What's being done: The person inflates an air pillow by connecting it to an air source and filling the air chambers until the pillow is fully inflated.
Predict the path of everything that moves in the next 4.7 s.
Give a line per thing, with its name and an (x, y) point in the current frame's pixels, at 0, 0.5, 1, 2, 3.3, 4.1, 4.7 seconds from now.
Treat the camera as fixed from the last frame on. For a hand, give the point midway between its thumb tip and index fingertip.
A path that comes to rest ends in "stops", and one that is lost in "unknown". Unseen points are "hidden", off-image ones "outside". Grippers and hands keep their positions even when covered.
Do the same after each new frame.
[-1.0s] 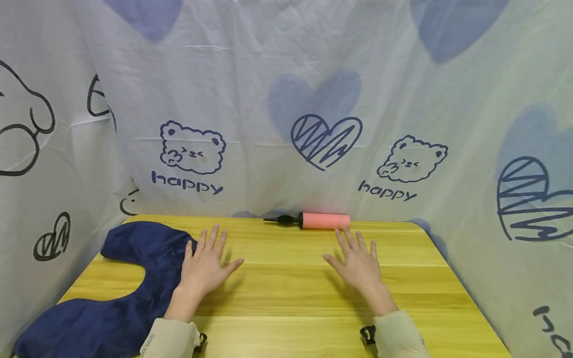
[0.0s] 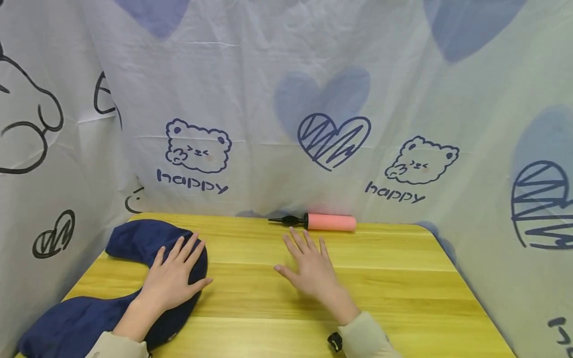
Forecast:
navy blue U-shaped inflatable neck pillow: (163, 283) (163, 283) (166, 284) (174, 284) (229, 284) (256, 283) (256, 283)
left hand: (211, 256) (198, 272) (191, 277) (197, 278) unknown
right hand: (278, 246) (236, 270) (206, 301) (198, 318) (259, 313) (289, 303) (288, 298)

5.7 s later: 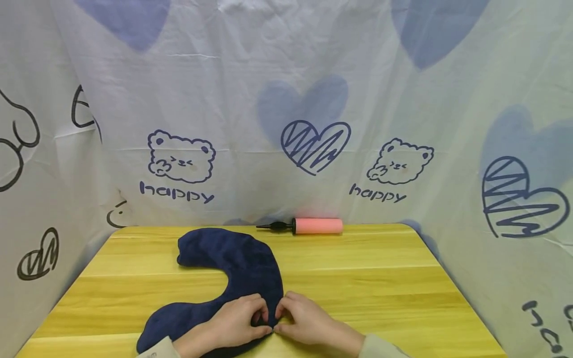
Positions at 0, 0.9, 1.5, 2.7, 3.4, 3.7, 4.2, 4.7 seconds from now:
right hand: (275, 316) (274, 321) (275, 320) (279, 315) (280, 308) (281, 305) (283, 298) (285, 289)

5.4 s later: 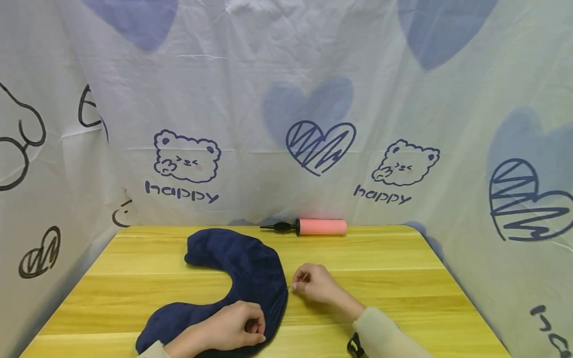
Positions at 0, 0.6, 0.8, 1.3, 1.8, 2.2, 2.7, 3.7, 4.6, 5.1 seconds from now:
left hand: (264, 329) (263, 332) (263, 332) (261, 336) (261, 339) (259, 340) (257, 344) (279, 279) (277, 283) (261, 275)
right hand: (292, 280) (291, 270) (290, 269) (291, 260) (288, 252) (285, 247) (282, 245) (291, 272) (283, 286) (283, 287)

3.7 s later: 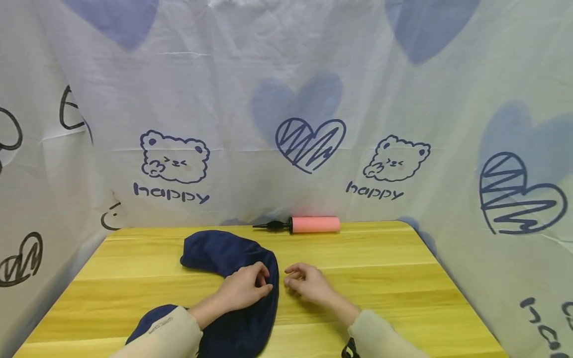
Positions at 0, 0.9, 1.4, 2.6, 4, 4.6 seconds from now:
left hand: (271, 278) (269, 283) (253, 276) (238, 290) (245, 281) (246, 276)
right hand: (284, 271) (276, 285) (276, 287) (260, 275) (254, 277) (257, 273)

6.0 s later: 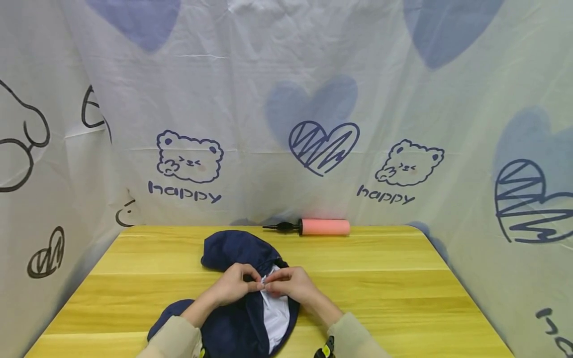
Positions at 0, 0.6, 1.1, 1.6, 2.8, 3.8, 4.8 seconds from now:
right hand: (265, 278) (264, 278) (260, 277) (261, 277) (268, 272) (294, 236) (306, 222)

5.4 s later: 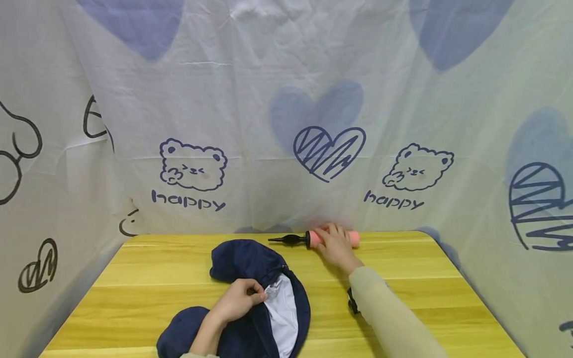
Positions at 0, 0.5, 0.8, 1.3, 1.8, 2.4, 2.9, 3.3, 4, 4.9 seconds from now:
pink hand air pump with black nozzle: (322, 239) (324, 244) (330, 247) (341, 252) (351, 267) (345, 286) (342, 288) (342, 290) (336, 294) (327, 296)
left hand: (265, 291) (266, 291) (267, 289) (268, 288) (268, 286) (268, 287) (268, 287) (269, 287) (264, 286) (256, 282)
right hand: (310, 232) (313, 236) (317, 239) (327, 243) (338, 260) (332, 279) (328, 280) (327, 282) (322, 285) (313, 284)

